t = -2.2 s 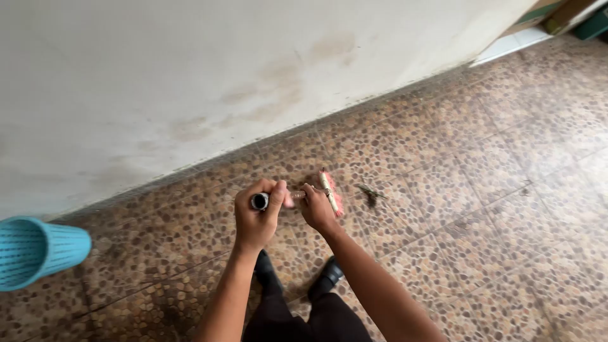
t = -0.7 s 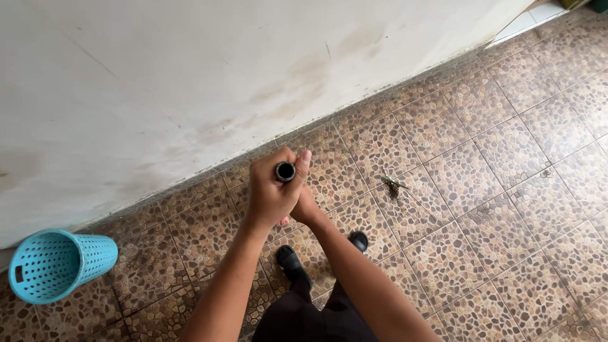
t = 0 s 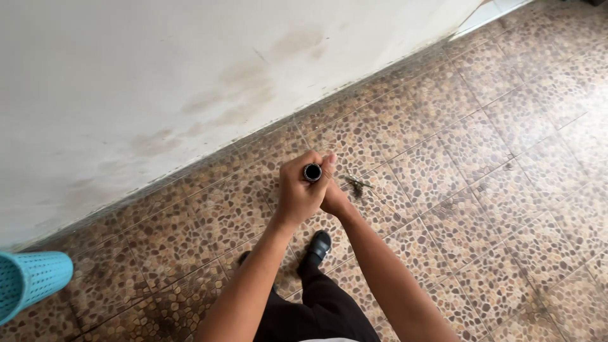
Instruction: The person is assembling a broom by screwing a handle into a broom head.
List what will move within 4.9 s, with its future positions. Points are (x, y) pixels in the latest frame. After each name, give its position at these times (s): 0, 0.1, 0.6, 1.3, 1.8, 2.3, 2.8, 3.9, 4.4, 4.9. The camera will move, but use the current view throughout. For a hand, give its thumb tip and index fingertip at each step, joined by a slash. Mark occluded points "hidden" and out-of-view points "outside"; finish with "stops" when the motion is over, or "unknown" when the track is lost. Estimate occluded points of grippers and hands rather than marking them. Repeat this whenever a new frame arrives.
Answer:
broom with dark handle and pink bristles: (313, 175) (319, 174) (306, 155) (363, 145) (316, 152) (216, 137) (178, 128) (209, 117) (296, 124) (287, 121)
left hand: (333, 160)/(319, 179) (341, 159)/(330, 177) (339, 139)/(321, 159) (392, 133)/(374, 150) (335, 131)/(325, 149) (216, 84)/(202, 110) (183, 102)/(177, 120) (212, 86)/(202, 110) (315, 102)/(302, 118) (317, 102)/(299, 119)
right hand: (302, 186)/(301, 180) (313, 181)/(312, 183) (300, 162)/(299, 160) (333, 159)/(336, 157) (309, 161)/(308, 158) (223, 148)/(221, 140) (172, 141)/(178, 140) (210, 119)/(210, 123) (283, 125)/(279, 127) (270, 123)/(267, 116)

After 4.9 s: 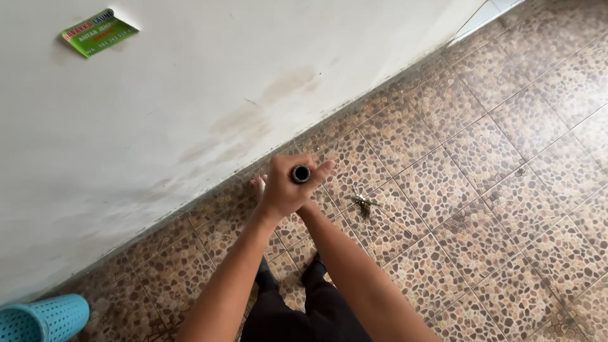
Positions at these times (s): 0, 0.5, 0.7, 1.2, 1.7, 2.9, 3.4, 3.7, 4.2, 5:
broom with dark handle and pink bristles: (295, 178) (324, 178) (323, 180) (311, 172) (346, 180) (441, 206) (446, 244) (459, 236) (499, 247) (479, 246)
left hand: (327, 171)/(309, 185) (350, 161)/(333, 181) (348, 161)/(330, 182) (337, 157)/(323, 175) (380, 166)/(358, 182) (490, 184)/(475, 191) (518, 228)/(488, 230) (551, 237)/(518, 236) (605, 265)/(560, 256) (559, 257)/(532, 253)
right hand: (278, 174)/(274, 165) (307, 180)/(307, 183) (315, 184)/(317, 177) (307, 160)/(298, 164) (340, 171)/(333, 172) (420, 209)/(423, 201) (422, 241)/(417, 242) (436, 226)/(434, 226) (469, 238)/(464, 241) (449, 238)/(445, 238)

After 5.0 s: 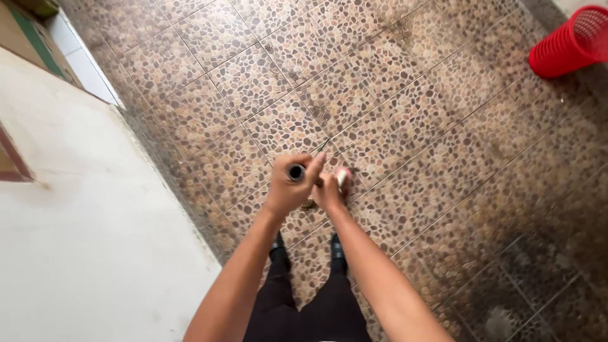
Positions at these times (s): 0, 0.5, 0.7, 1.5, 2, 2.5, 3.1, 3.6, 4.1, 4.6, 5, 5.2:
broom with dark handle and pink bristles: (318, 180) (330, 179) (335, 198) (306, 179) (316, 190) (283, 166) (357, 184) (350, 160) (372, 154) (393, 168) (356, 146) (381, 144)
left hand: (324, 157)/(321, 176) (333, 158)/(323, 179) (339, 171)/(327, 190) (310, 148)/(298, 172) (316, 166)/(307, 186) (280, 131)/(272, 158) (355, 165)/(354, 178) (374, 138)/(362, 160) (394, 122)/(387, 145) (404, 138)/(399, 157) (398, 116)/(394, 135) (407, 115)/(403, 132)
right hand: (313, 179)/(313, 181) (327, 178)/(324, 184) (331, 196)/(329, 194) (304, 176)/(305, 188) (313, 191)/(311, 199) (283, 166)/(284, 177) (354, 182)/(351, 188) (336, 163)/(337, 166) (358, 155)/(354, 157) (378, 168)/(375, 173) (362, 129)/(353, 137) (364, 151)/(362, 152)

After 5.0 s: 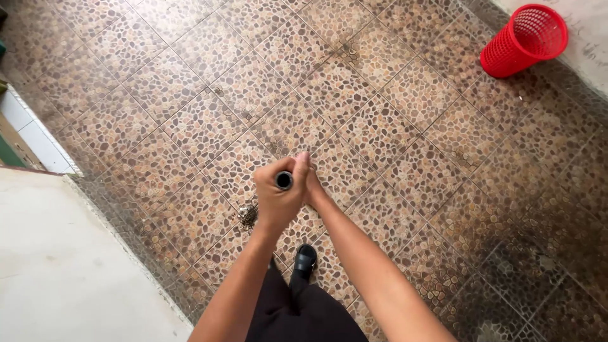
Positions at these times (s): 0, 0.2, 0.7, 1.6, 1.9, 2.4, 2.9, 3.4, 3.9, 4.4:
broom with dark handle and pink bristles: (286, 181) (309, 177) (358, 182) (360, 150) (415, 149) (403, 123) (399, 122) (378, 158) (341, 171) (444, 171)
left hand: (305, 157)/(307, 176) (308, 159)/(310, 175) (354, 168)/(345, 189) (359, 125)/(349, 145) (426, 137)/(412, 151) (451, 90)/(438, 110) (441, 90)/(431, 115) (402, 139)/(395, 155) (375, 147)/(368, 169) (481, 160)/(473, 173)
right hand: (300, 153)/(292, 163) (304, 176)/(304, 178) (355, 179)/(353, 182) (358, 157)/(352, 157) (400, 148)/(405, 153) (383, 118)/(373, 122) (399, 125)/(399, 123) (365, 158)/(371, 156) (340, 152)/(341, 165) (419, 173)/(418, 163)

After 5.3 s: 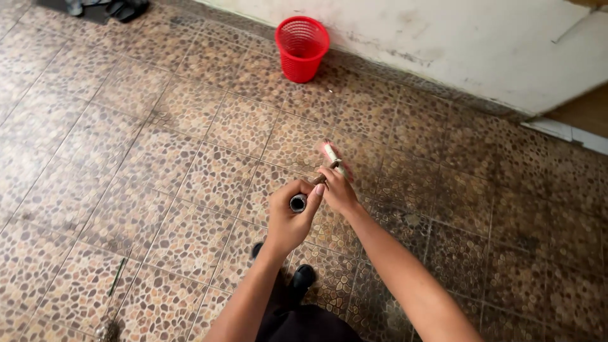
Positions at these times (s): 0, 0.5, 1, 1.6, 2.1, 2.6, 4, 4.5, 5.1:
broom with dark handle and pink bristles: (320, 179) (341, 131) (370, 69) (400, 36) (416, 26) (479, 56) (583, 77) (581, 71) (579, 77)
left hand: (321, 189)/(314, 199) (357, 120)/(348, 130) (384, 44)/(375, 57) (419, 3)/(412, 15) outside/(435, 6) (524, 28)/(514, 43) outside outside outside
right hand: (320, 181)/(319, 169) (337, 140)/(340, 136) (365, 91)/(364, 84) (393, 61)/(390, 53) (403, 55)/(402, 47) (455, 75)/(453, 68) (545, 92)/(543, 95) (529, 97)/(519, 93) (538, 95)/(536, 92)

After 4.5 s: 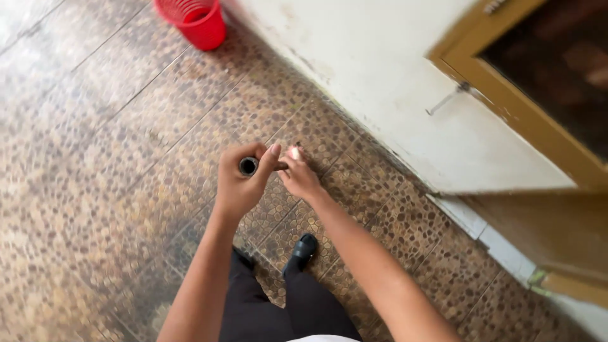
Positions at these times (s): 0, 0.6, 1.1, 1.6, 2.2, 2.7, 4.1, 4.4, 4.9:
broom with dark handle and pink bristles: (279, 165) (288, 173) (243, 178) (114, 178) (159, 181) (50, 195) (213, 119) (162, 113) (161, 95)
left hand: (276, 149)/(270, 170) (267, 162)/(268, 178) (211, 165)/(206, 184) (62, 151)/(63, 172) (111, 165)/(105, 191) (18, 177)/(16, 198) (183, 105)/(186, 106) (129, 82)/(135, 91) (116, 64)/(121, 83)
right hand: (278, 173)/(280, 165) (286, 175)/(285, 171) (249, 179)/(252, 179) (127, 182)/(138, 187) (171, 176)/(177, 180) (82, 172)/(78, 181) (218, 126)/(219, 126) (164, 127)/(167, 128) (173, 109)/(176, 112)

